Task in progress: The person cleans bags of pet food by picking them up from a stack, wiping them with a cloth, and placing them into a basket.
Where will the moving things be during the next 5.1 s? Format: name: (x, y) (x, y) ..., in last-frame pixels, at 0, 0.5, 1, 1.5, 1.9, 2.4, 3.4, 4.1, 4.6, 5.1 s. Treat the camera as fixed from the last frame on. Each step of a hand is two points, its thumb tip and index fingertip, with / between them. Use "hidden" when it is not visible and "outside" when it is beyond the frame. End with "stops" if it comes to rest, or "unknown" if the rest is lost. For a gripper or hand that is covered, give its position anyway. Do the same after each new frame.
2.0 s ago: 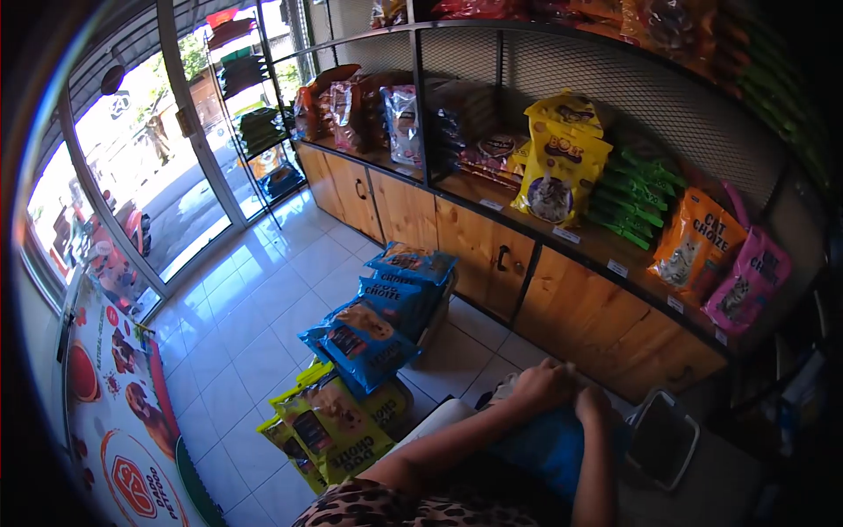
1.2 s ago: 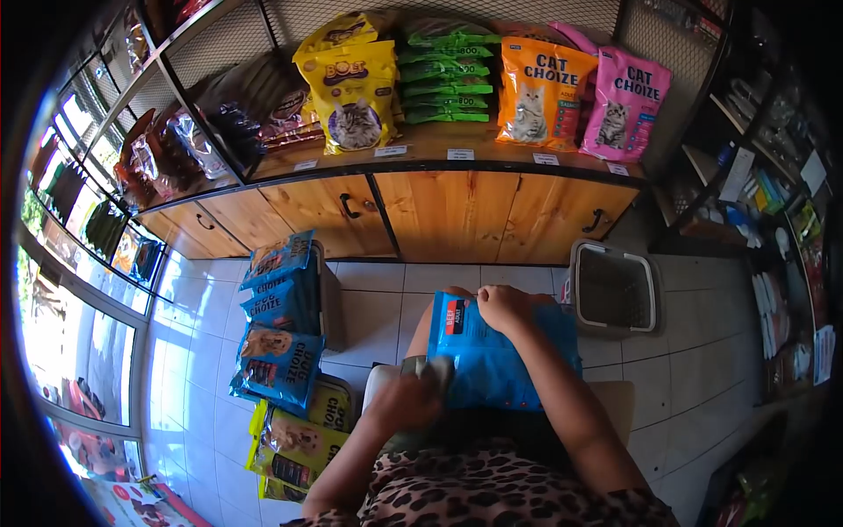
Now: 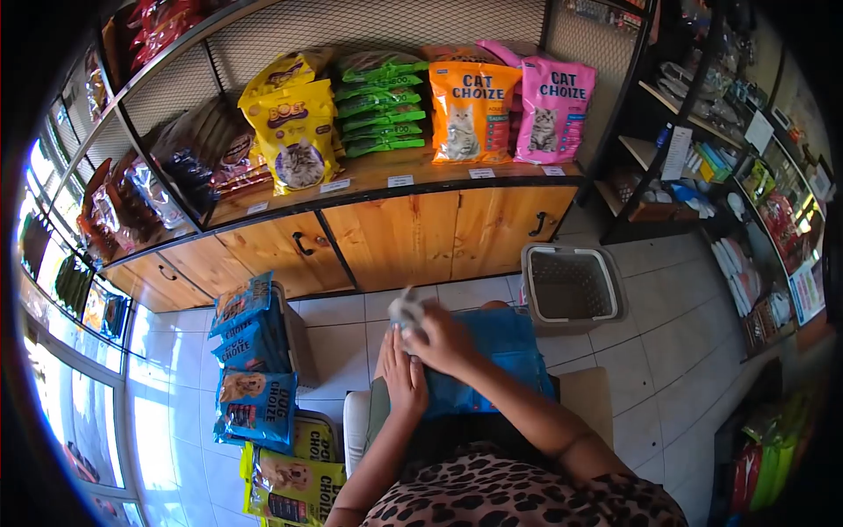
grey cleaning cloth: (408, 314) (480, 291) (516, 315) (557, 347) hidden hidden hidden (413, 321) (444, 327) (464, 308)
blue Dog Choize food bag: (479, 361) (464, 362) (463, 365) (467, 361) (473, 362) (524, 341) hidden hidden hidden hidden
blue Dog Choize food bag: (257, 404) (257, 404) (257, 404) (257, 404) (257, 404) (257, 404) (257, 404) (257, 404) (255, 401) (270, 389)
left hand: (412, 357)/(403, 329) (405, 356)/(391, 331) (386, 357)/(381, 333) (389, 355)/(376, 328) (401, 359)/(388, 330) (390, 363)/(390, 331) (423, 337)/(403, 316) (265, 404)/(245, 425) (269, 413)/(263, 429) (278, 407)/(274, 406)
right hand: (410, 330)/(415, 316) (478, 308)/(486, 309) (510, 331)/(516, 331) (557, 338)/(554, 324) (520, 332)/(519, 333) (574, 316)/(565, 305) (552, 290)/(551, 292) (408, 301)/(402, 306) (437, 302)/(422, 305) (456, 279)/(440, 283)

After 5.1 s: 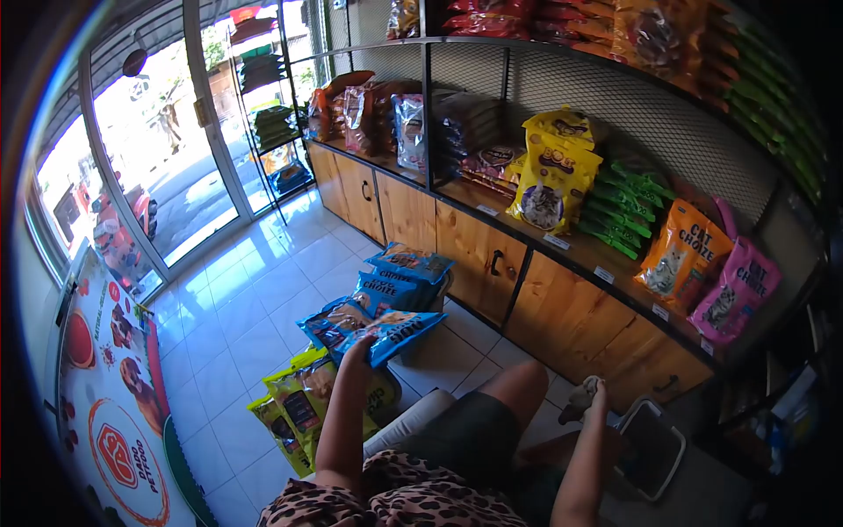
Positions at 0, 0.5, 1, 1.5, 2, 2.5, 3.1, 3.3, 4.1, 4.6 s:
grey cleaning cloth: (580, 399) (625, 437) (629, 464) (629, 433) (623, 407) (619, 437) (629, 408) (579, 415) (597, 426) (581, 475)
blue Dog Choize food bag: (390, 335) (539, 416) (541, 436) (554, 428) (548, 428) (543, 437) (544, 434) (537, 434) (537, 438) (541, 432)
left hand: (388, 350)/(380, 347) (514, 390)/(525, 382) (535, 403)/(557, 388) (561, 442)/(573, 410) (557, 439)/(568, 408) (562, 463)/(578, 430) (560, 472)/(579, 436) (553, 477)/(569, 444) (563, 460)/(579, 434) (564, 455)/(579, 433)
right hand: (592, 375)/(580, 369) (661, 423)/(656, 409) (652, 461)/(661, 448) (624, 426)/(630, 423) (625, 401)/(622, 409) (604, 443)/(618, 434) (615, 413)/(630, 406) (583, 422)/(600, 409) (591, 435)/(606, 424) (577, 478)/(599, 462)

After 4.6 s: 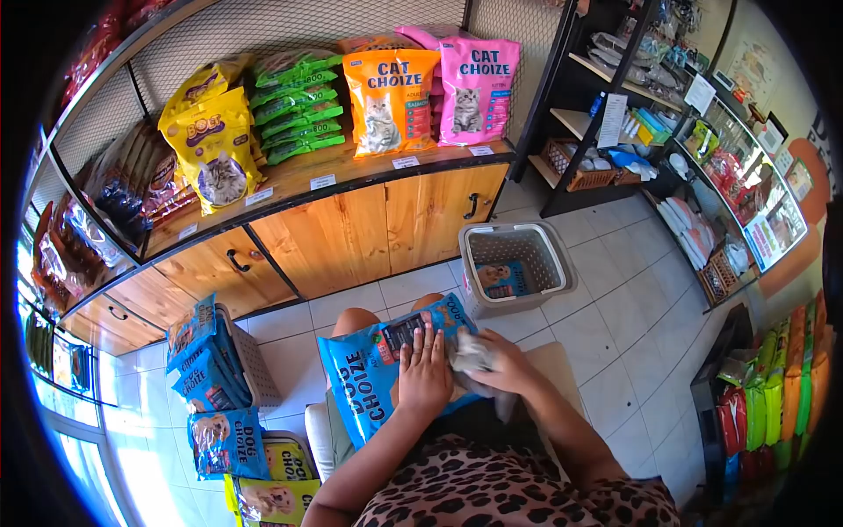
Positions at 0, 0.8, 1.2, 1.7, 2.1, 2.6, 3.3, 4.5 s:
grey cleaning cloth: (476, 362) (542, 370) (416, 286) (531, 385) (404, 281) (526, 402) (349, 357) (375, 400)
right hand: (475, 368)/(476, 338) (531, 383)/(526, 357) (415, 293)/(422, 278) (523, 390)/(524, 377) (406, 291)/(415, 282) (520, 402)/(520, 389) (404, 334)/(404, 325) (370, 324)/(368, 316)

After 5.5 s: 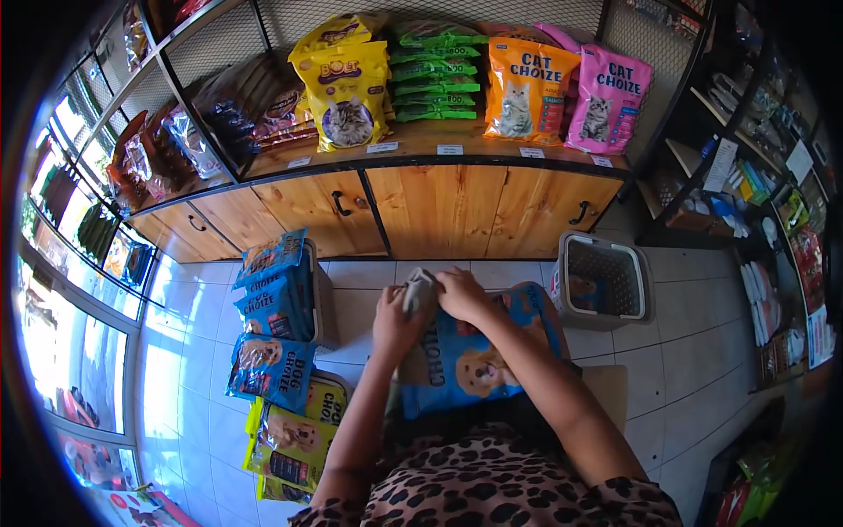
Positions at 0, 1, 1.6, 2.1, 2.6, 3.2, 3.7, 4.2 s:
grey cleaning cloth: (419, 295) (426, 408) (401, 329) (400, 314) (550, 273) (506, 315) (459, 295) (484, 379)
left hand: (420, 315)/(411, 301) (422, 400)/(415, 391) (419, 355)/(416, 343) (407, 350)/(409, 348) (407, 343)/(408, 344) stops
right hand: (437, 292)/(437, 288) (435, 297)/(434, 291) (410, 332)/(402, 317) (405, 322)/(399, 308) (543, 283)/(548, 270) (520, 320)/(519, 302) (470, 319)/(462, 300) (488, 402)/(486, 391)

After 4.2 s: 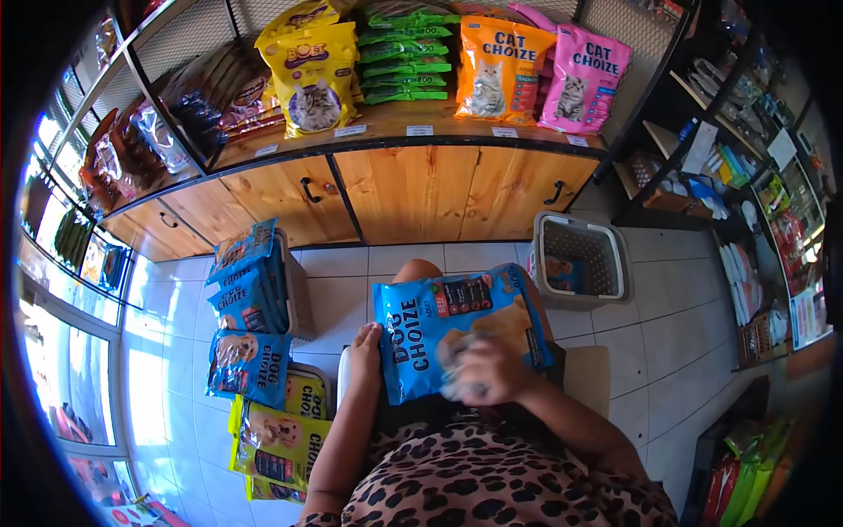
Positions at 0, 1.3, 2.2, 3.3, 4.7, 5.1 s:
grey cleaning cloth: (461, 365) (589, 323) (465, 316) (516, 253) (475, 407) (401, 282)
blue Dog Choize food bag: (460, 332) (480, 323) (480, 331) (481, 330) (474, 337) (465, 336)
left hand: (375, 329)/(384, 328) (385, 343)/(390, 344) (458, 339)/(445, 304) (461, 341)/(448, 305) (398, 327)/(383, 312) (391, 329)/(394, 319)
right hand: (467, 389)/(465, 377) (588, 349)/(585, 342) (479, 327)/(483, 309) (514, 268)/(518, 253) (482, 412)/(468, 395) (401, 289)/(399, 274)

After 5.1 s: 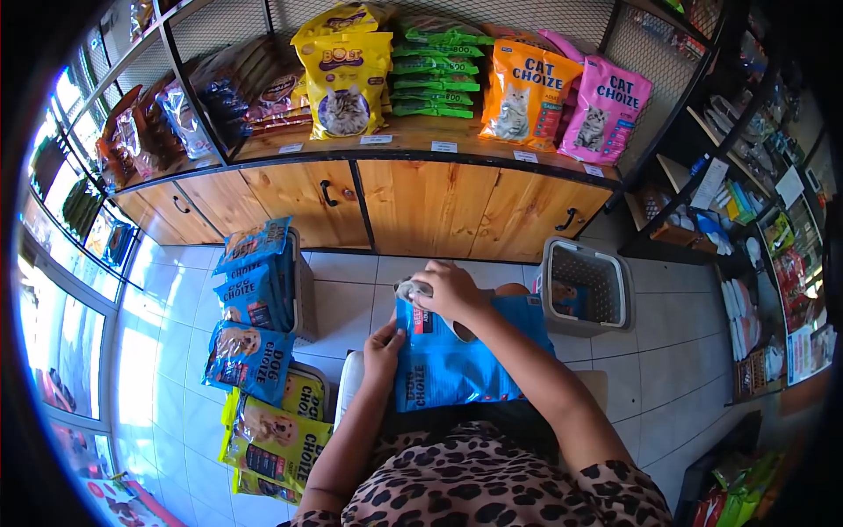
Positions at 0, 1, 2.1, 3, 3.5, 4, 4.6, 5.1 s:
grey cleaning cloth: (416, 292) (410, 342) (569, 299) (446, 318) (423, 299) (431, 313) (433, 364) (401, 309)
blue Dog Choize food bag: (473, 350) (477, 350) (486, 346) (482, 344) (482, 349) (480, 352) (491, 350) (487, 347)
left hand: (402, 338)/(404, 328) (395, 334)/(398, 322) (461, 346)/(453, 311) (442, 341)/(447, 300) (430, 325)/(426, 310) (426, 318)/(422, 295) (421, 372)/(434, 353) (398, 344)/(392, 320)
right hand: (415, 299)/(415, 284) (410, 379)/(406, 364) (563, 299)/(568, 291) (469, 305)/(468, 294) (454, 311)/(458, 292) (454, 317)/(456, 300) (461, 335)/(461, 313) (414, 316)/(409, 308)

